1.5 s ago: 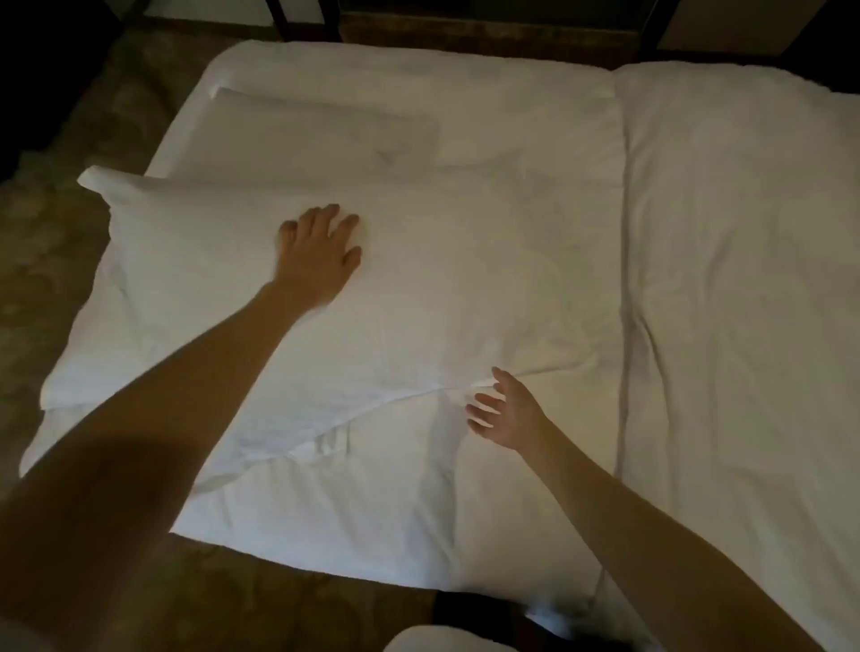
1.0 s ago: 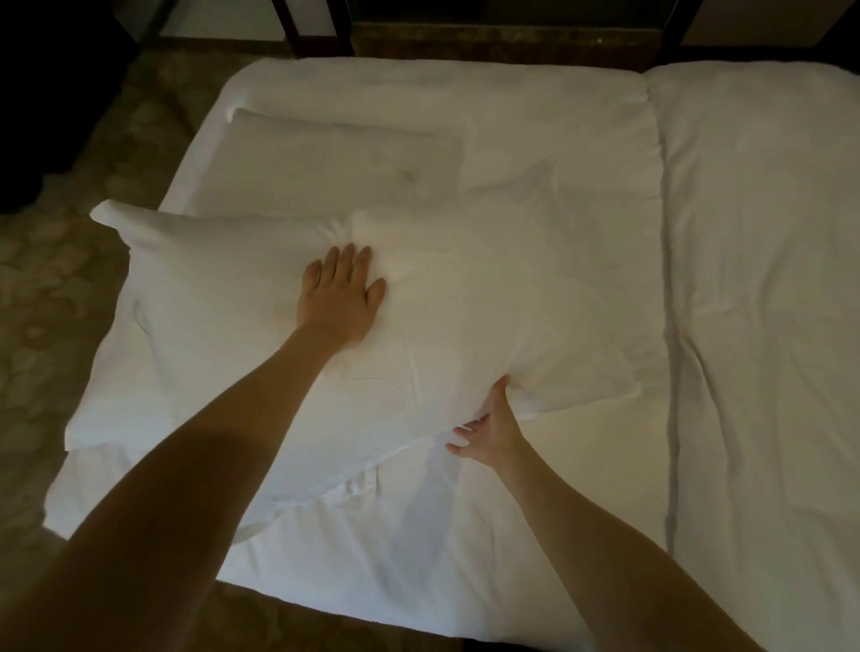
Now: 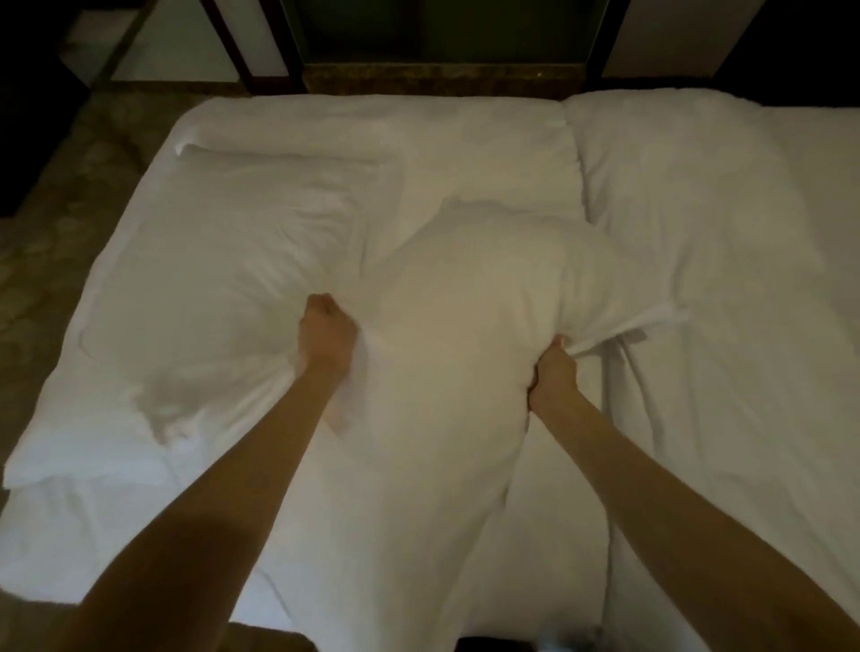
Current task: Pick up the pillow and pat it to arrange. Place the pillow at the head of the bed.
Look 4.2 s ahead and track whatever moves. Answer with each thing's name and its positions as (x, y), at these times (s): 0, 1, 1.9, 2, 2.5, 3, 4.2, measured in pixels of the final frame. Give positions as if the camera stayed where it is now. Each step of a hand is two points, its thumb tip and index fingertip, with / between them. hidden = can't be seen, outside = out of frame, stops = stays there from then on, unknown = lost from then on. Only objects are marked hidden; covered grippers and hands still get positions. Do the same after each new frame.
white pillow: (423, 376) outside outside outside outside outside (858, 454)
left hand: (322, 303)/(329, 313) (845, 456)/(818, 464) (854, 361)/(784, 345) outside/(816, 325) outside (811, 404)/(763, 399) (709, 489)/(684, 452)
right hand: (545, 331)/(524, 334) outside outside outside outside outside outside

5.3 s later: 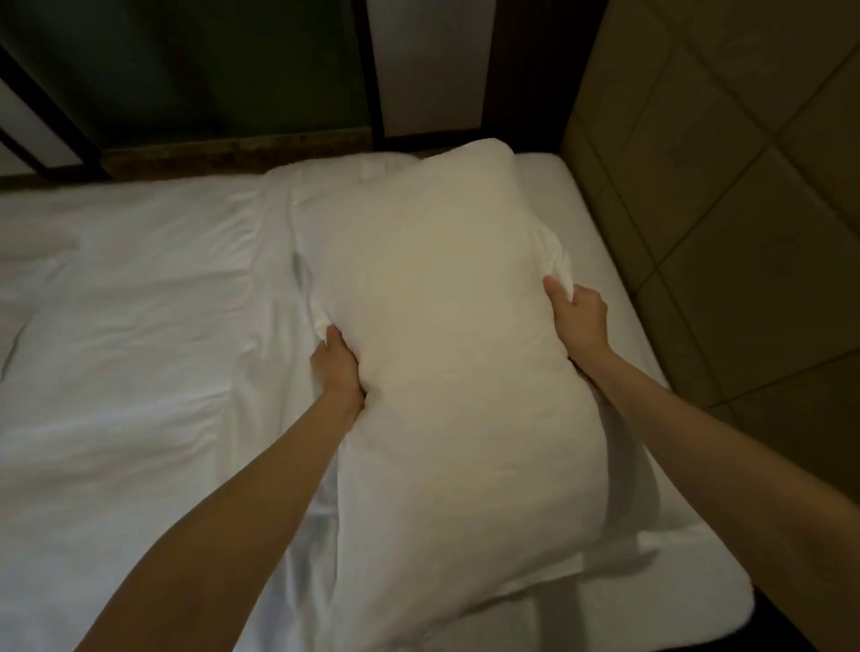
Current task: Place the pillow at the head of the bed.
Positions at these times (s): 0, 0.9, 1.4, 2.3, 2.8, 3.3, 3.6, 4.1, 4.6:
white pillow: (464, 376) (594, 167) (592, 189) (538, 206) (581, 215) (578, 223) (585, 223) (585, 215) (585, 215)
left hand: (335, 330)/(353, 334) (500, 129)/(511, 124) (518, 130)/(515, 138) (494, 180)/(498, 183) (591, 138)/(599, 137) (562, 195)/(546, 189) (564, 211)/(560, 197) (542, 179)/(556, 187) (492, 199)/(518, 202)
right hand: (547, 280)/(553, 314) outside/(705, 13) (619, 101)/(630, 93) (561, 221)/(569, 203) (677, 167)/(689, 153) (629, 174)/(646, 173) (666, 178)/(672, 170) (679, 172)/(669, 169) (649, 213)/(630, 208)

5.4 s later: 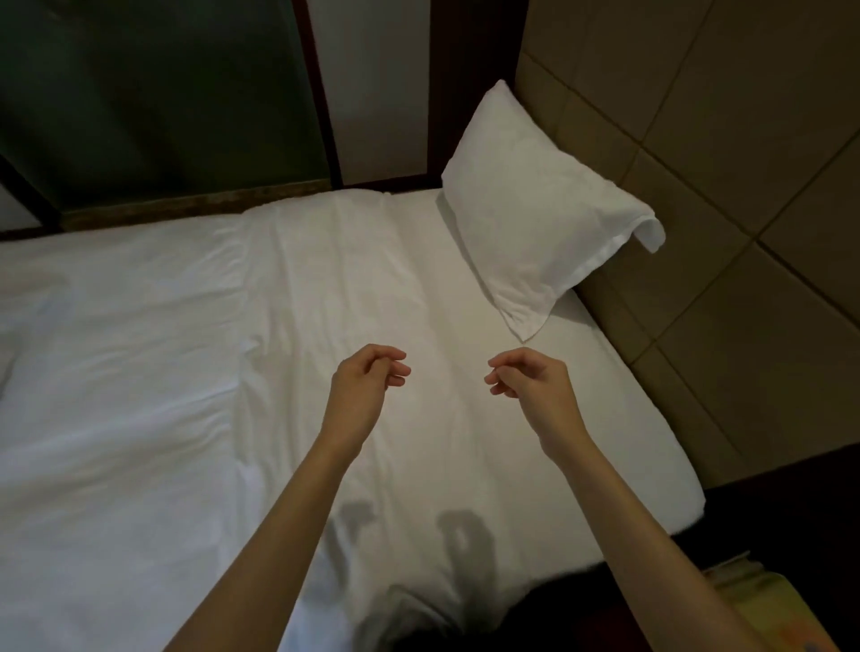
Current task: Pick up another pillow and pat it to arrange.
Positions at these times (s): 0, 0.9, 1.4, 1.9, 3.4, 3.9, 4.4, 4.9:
white pillow: hidden outside outside outside outside (165, 459) (197, 468) (228, 473)
left hand: (380, 365)/(406, 360) (43, 588)/(75, 561) outside outside outside (198, 570)/(203, 548) (218, 537)/(232, 524) (84, 540)/(65, 533)
right hand: (504, 375)/(491, 369) (190, 523)/(165, 526) outside outside outside (271, 409)/(287, 418) (325, 411)/(348, 413) (278, 400)/(306, 393)

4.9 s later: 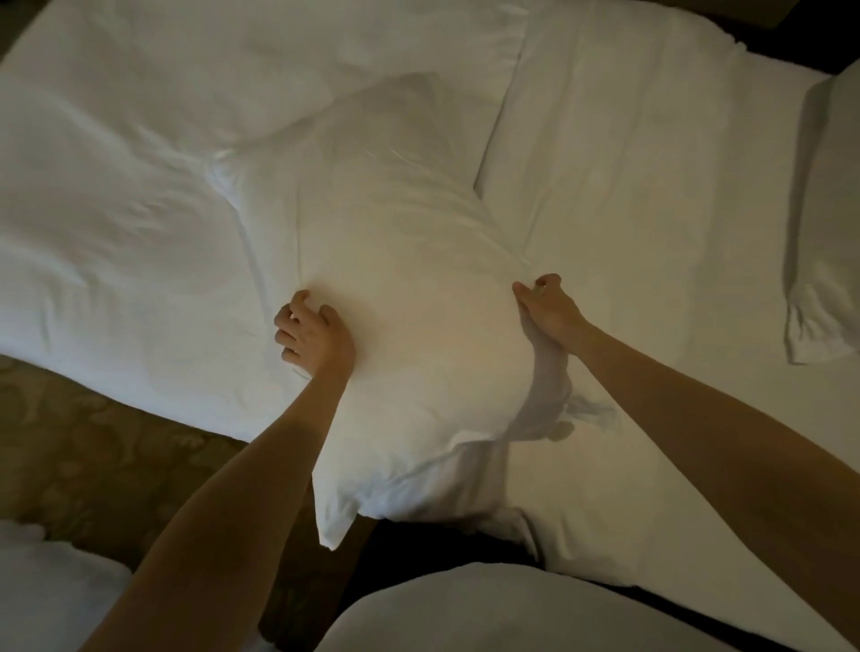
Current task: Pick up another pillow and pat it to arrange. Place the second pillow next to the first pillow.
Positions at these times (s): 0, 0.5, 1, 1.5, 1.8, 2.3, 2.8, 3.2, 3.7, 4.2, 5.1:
white pillow: (403, 296) (374, 271) (441, 293) (767, 384) outside (729, 440) (756, 414) outside outside outside outside
left hand: (316, 315)/(302, 296) (276, 299)/(286, 312) (309, 272)/(325, 291) (579, 301)/(568, 306) (756, 313)/(735, 317) (580, 354)/(559, 352) (607, 316)/(573, 313) (779, 367)/(744, 350) outside outside outside
right hand: (519, 283)/(540, 287) (485, 238)/(507, 254) (544, 243)/(553, 272) outside outside outside/(823, 420) (848, 383)/(845, 380) outside outside outside outside

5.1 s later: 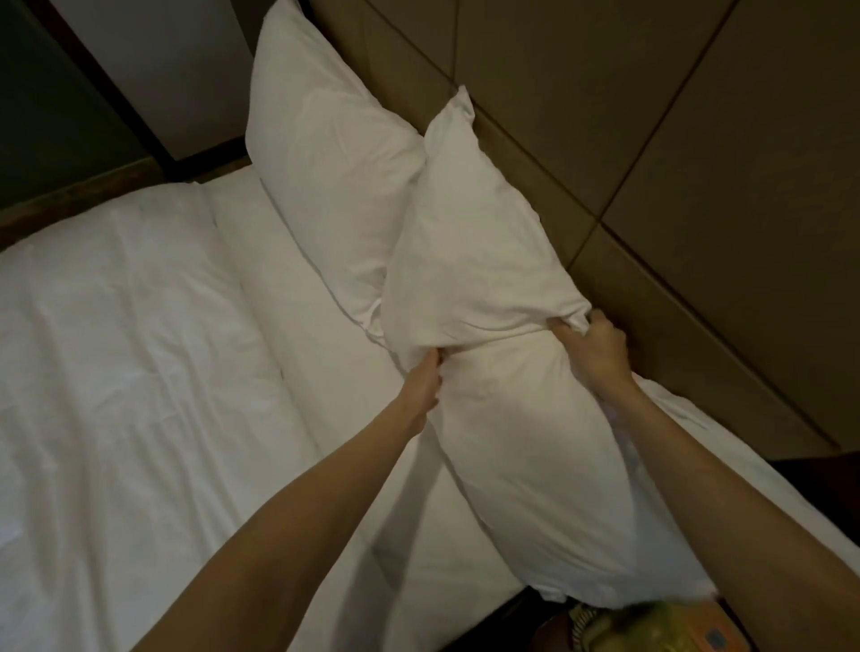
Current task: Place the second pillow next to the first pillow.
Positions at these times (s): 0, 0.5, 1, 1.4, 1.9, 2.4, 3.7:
white pillow: (531, 383) (530, 385) (520, 379) (515, 370) (501, 379) (493, 360) (531, 395)
left hand: (434, 342)/(444, 355) (400, 330)/(413, 335) (367, 349)/(382, 352) (388, 307)/(411, 314) (353, 332)/(358, 338) (358, 307)/(349, 300) (331, 411)/(341, 405)
right hand: (551, 320)/(569, 327) (525, 385)/(535, 334) (485, 316)/(489, 275) (481, 297)/(489, 258) (482, 290)/(488, 260) (444, 272)/(450, 239) (497, 430)/(508, 376)

